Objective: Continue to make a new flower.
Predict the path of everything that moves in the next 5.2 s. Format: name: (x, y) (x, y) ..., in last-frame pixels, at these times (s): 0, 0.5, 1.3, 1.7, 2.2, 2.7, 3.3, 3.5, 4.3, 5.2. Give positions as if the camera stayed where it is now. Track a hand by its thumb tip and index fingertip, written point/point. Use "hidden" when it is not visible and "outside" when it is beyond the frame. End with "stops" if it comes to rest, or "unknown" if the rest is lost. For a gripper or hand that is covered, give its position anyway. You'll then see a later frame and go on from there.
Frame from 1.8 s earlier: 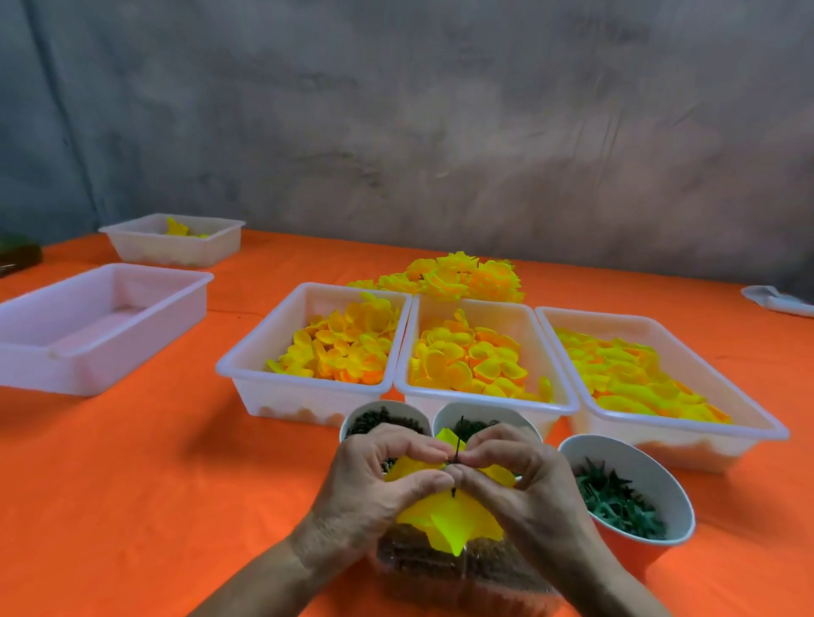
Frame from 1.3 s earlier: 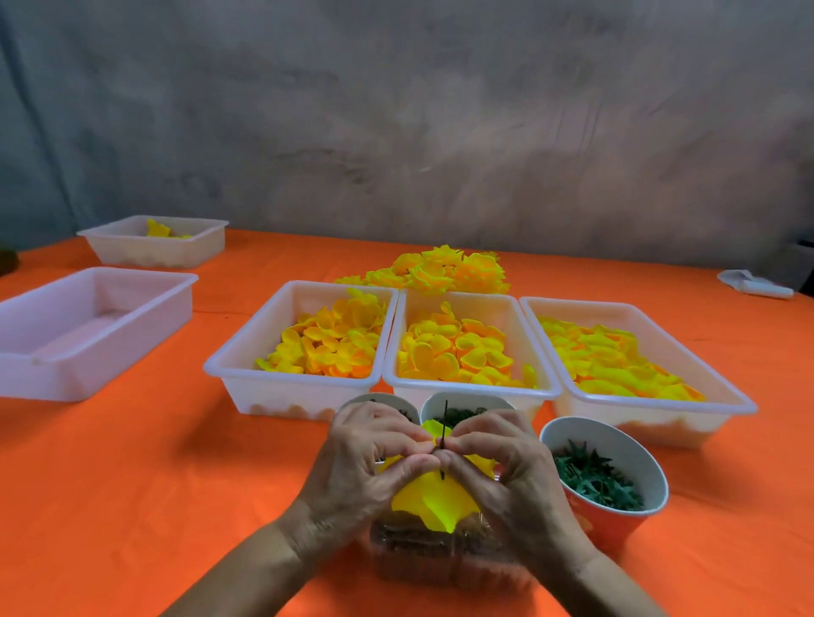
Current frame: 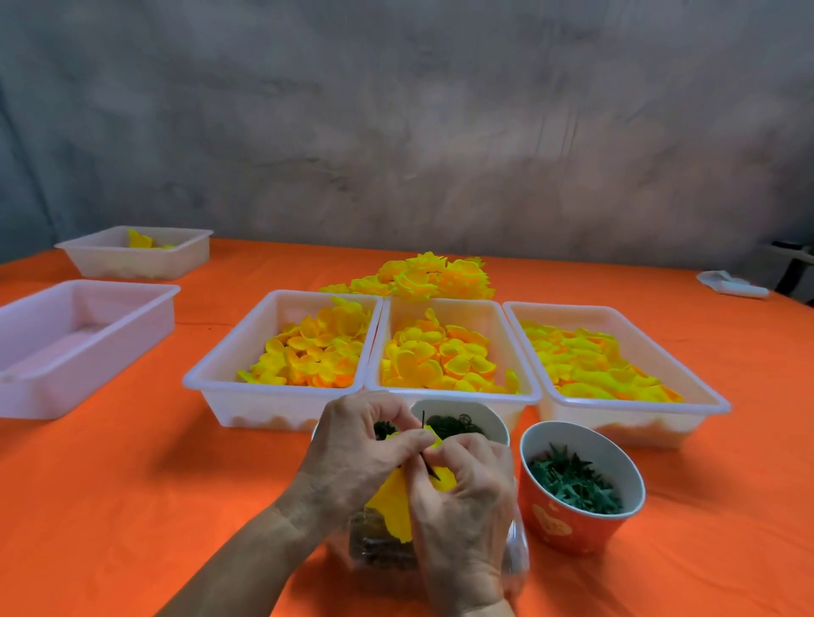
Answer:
yellow artificial rose: (411, 481) (409, 483) (417, 489) (417, 489) (415, 487) (410, 486) (411, 449) (405, 430) (465, 321) (443, 333)
left hand: (432, 433)/(423, 440) (439, 430)/(423, 437) (417, 461)/(414, 456) (424, 490)/(418, 443) (427, 483)/(418, 448) (356, 443)/(365, 463) (401, 488)/(394, 473) (422, 480)/(414, 466) (388, 369)/(398, 358) (432, 292)/(430, 288)
right hand: (407, 448)/(422, 469) (404, 452)/(410, 464) (418, 466)/(419, 463) (404, 464)/(411, 456) (407, 462)/(414, 452) (406, 464)/(409, 456) (407, 414)/(408, 416) (407, 390)/(406, 394) (468, 334)/(457, 336) (433, 353)/(426, 333)

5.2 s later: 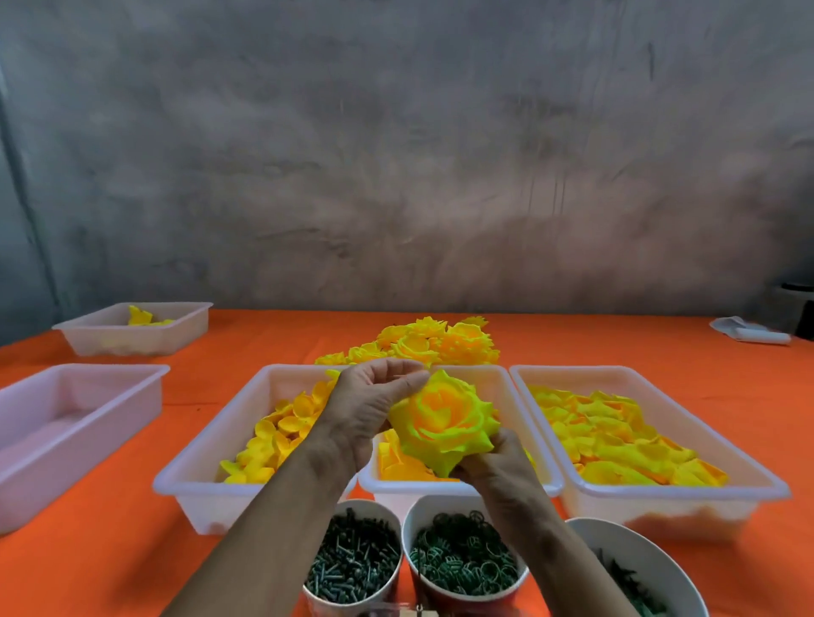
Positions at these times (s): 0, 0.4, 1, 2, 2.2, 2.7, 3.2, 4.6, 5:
yellow artificial rose: (443, 420) (431, 413) (426, 414) (431, 420) (430, 424) (427, 426) (431, 411) (437, 406) (439, 406)
left hand: (427, 372)/(425, 367) (410, 392)/(407, 393) (414, 415)/(418, 405) (413, 409)/(412, 389) (413, 383)/(409, 398) (422, 374)/(405, 399) (414, 369)/(415, 383) (410, 412)/(398, 414) (416, 420)/(409, 415)
right hand: (432, 445)/(423, 420) (430, 432)/(425, 431) (427, 436)/(421, 426) (423, 442)/(423, 417) (424, 445)/(422, 429) (422, 451)/(420, 435) (429, 438)/(427, 427) (424, 429)/(432, 412) (423, 431)/(429, 414)

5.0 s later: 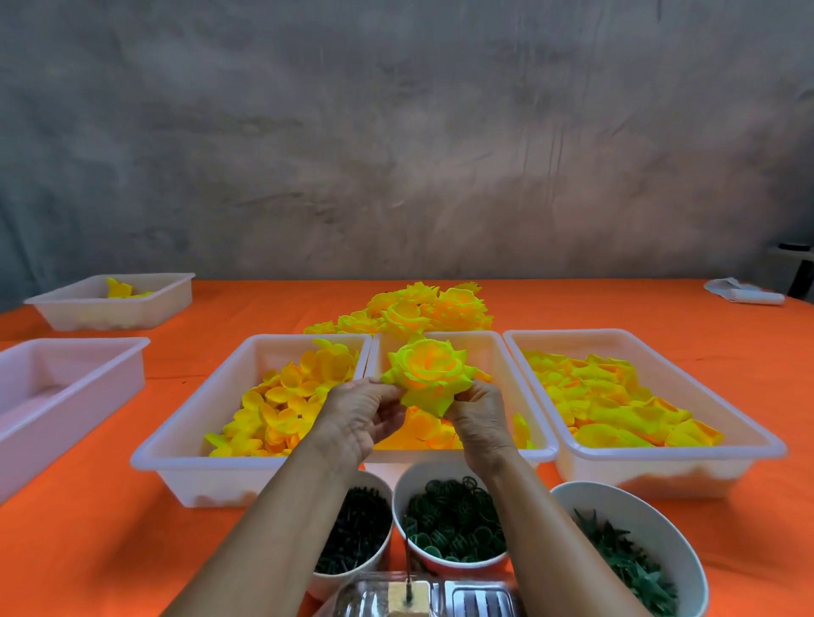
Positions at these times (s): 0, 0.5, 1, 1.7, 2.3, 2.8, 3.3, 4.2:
yellow artificial rose: (430, 373) (422, 374) (422, 376) (426, 372) (428, 335) (399, 314) (386, 307) (371, 287)
left hand: (406, 387)/(399, 382) (396, 387)/(392, 386) (391, 388)/(382, 378) (392, 368)/(386, 374) (383, 378)/(387, 388) (381, 381)/(385, 389) (374, 387)/(376, 386) (371, 378)/(374, 375)
right hand: (413, 399)/(420, 381) (416, 403)/(418, 390) (418, 406)/(420, 392) (421, 405)/(424, 388) (421, 363)/(422, 355) (394, 337)/(396, 335) (378, 329)/(379, 324) (371, 310)/(370, 308)

